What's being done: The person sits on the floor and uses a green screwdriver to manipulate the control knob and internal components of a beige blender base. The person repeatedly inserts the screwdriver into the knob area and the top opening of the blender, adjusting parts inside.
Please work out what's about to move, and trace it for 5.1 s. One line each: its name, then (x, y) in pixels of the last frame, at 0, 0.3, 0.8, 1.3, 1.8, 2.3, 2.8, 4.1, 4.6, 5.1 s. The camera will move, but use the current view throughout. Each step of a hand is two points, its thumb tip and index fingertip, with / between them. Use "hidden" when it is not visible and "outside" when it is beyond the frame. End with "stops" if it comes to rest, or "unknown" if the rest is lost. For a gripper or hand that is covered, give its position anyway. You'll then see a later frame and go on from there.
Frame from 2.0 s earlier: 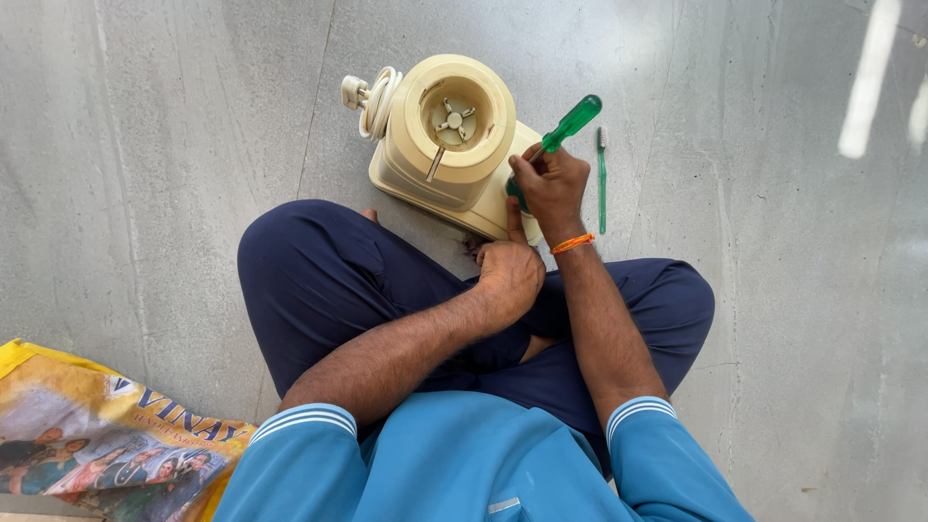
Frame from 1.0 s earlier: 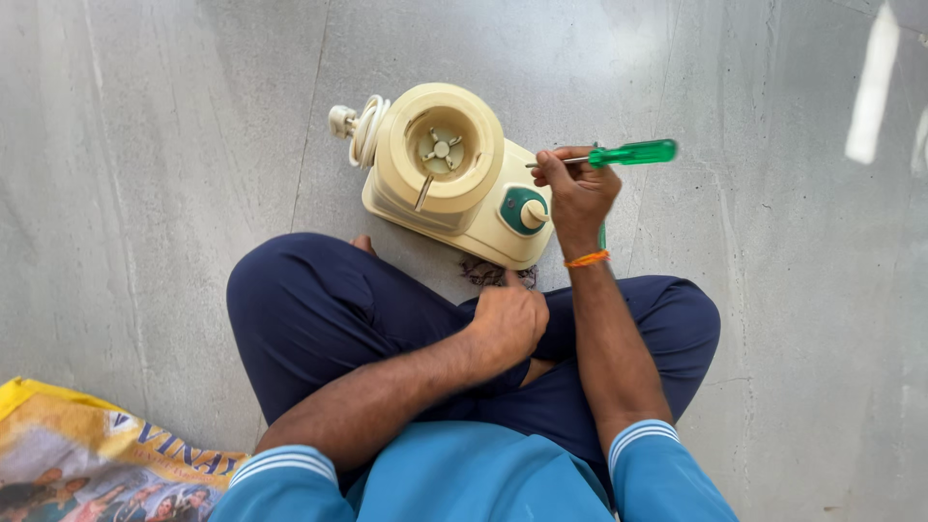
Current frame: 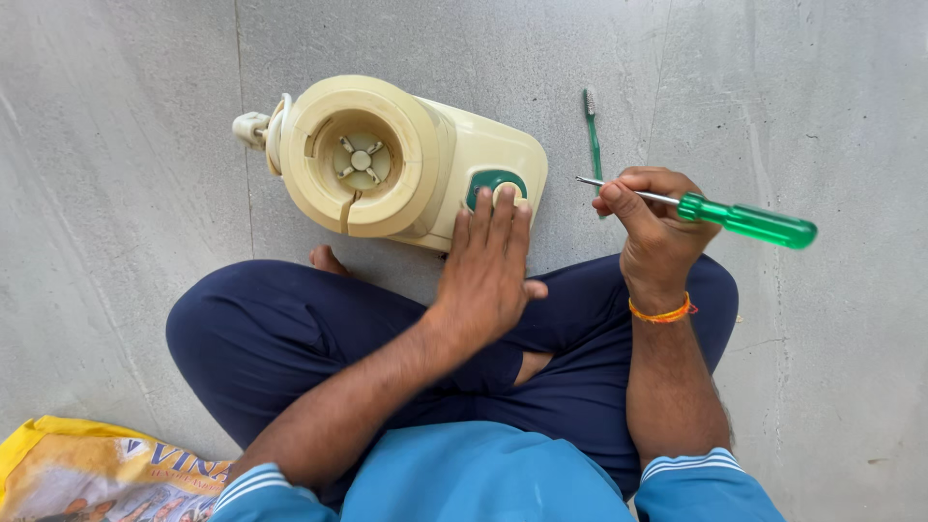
green-handled screwdriver: (699, 209) (696, 202) (689, 188) (590, 222) (639, 179) (531, 228) (525, 226) (596, 207) (607, 209) (615, 194)
left hand: (543, 289)/(519, 208) (535, 311)/(500, 267) (509, 267)/(487, 214) (510, 274)/(498, 256) (489, 292)/(478, 286) (496, 317)/(482, 285) (500, 320)/(484, 289) (500, 296)/(480, 270) (499, 281)/(497, 268) (515, 309)/(515, 258)
right hand: (612, 180)/(626, 177) (613, 183)/(624, 184) (610, 179)/(618, 178) (527, 252)/(532, 246) (557, 194)/(563, 193) (486, 216)/(485, 212) (482, 211)/(484, 214) (541, 201)/(550, 198) (550, 197)/(558, 196) (562, 184)/(569, 184)

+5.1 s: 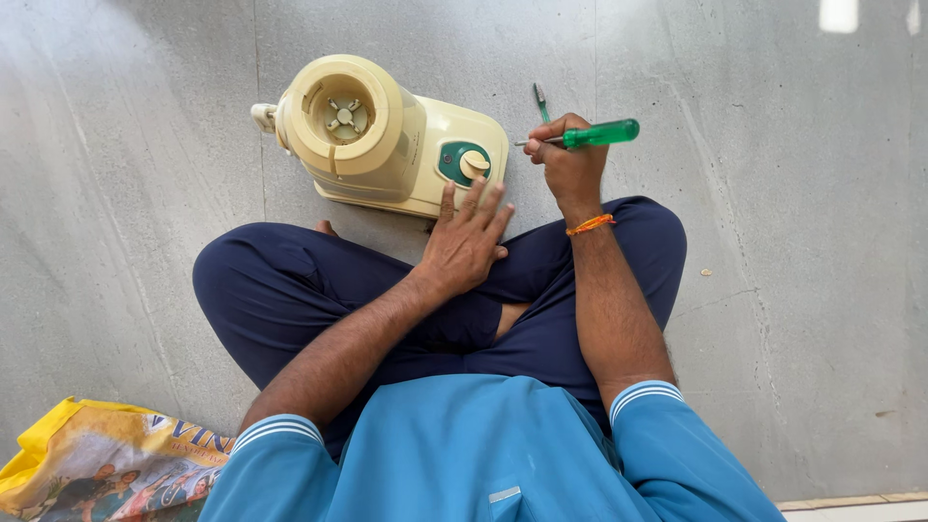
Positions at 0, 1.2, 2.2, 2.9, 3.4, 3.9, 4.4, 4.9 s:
green-handled screwdriver: (577, 138) (541, 176) (522, 199) (525, 192) (498, 208) (499, 205) (498, 205) (527, 189)
left hand: (506, 252)/(503, 210) (452, 202)/(451, 149) (456, 204)/(448, 147) (453, 204)/(448, 147) (452, 199)/(448, 148) (450, 201)/(445, 147) (451, 200)/(445, 148) (446, 207)/(446, 148)
right hand: (533, 136)/(538, 134) (504, 167)/(508, 165) (488, 186)/(490, 184) (491, 181)/(495, 181) (464, 189)/(466, 188) (469, 188)/(471, 188) (468, 187)/(470, 187) (495, 176)/(499, 177)

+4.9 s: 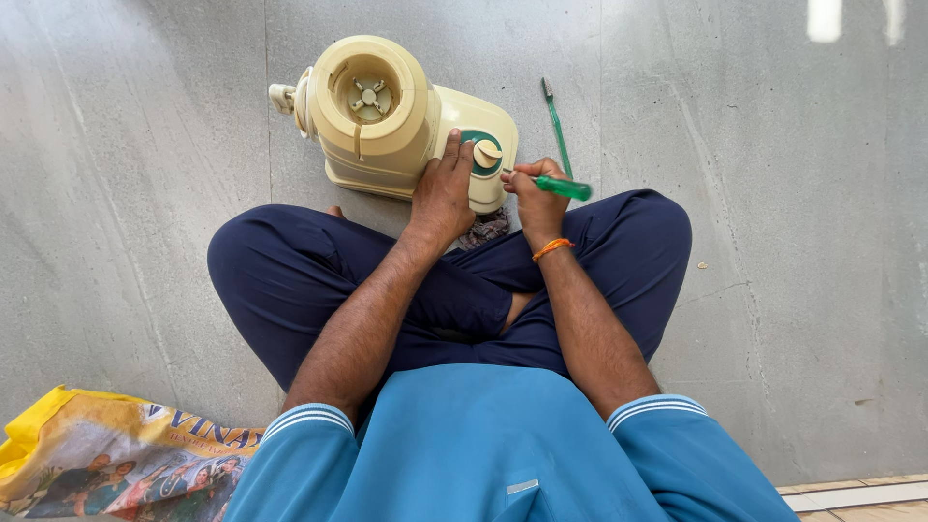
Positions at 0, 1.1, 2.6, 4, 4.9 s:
green-handled screwdriver: (545, 183) (560, 160) (520, 112) (561, 121) (556, 134)
left hand: (463, 200)/(467, 141) (488, 239)/(475, 190) (496, 243)/(481, 175) stops
right hand: (514, 170)/(518, 171) (520, 152)/(525, 149) (475, 132)/(482, 127) (517, 133)/(522, 131) (518, 150)/(522, 149)

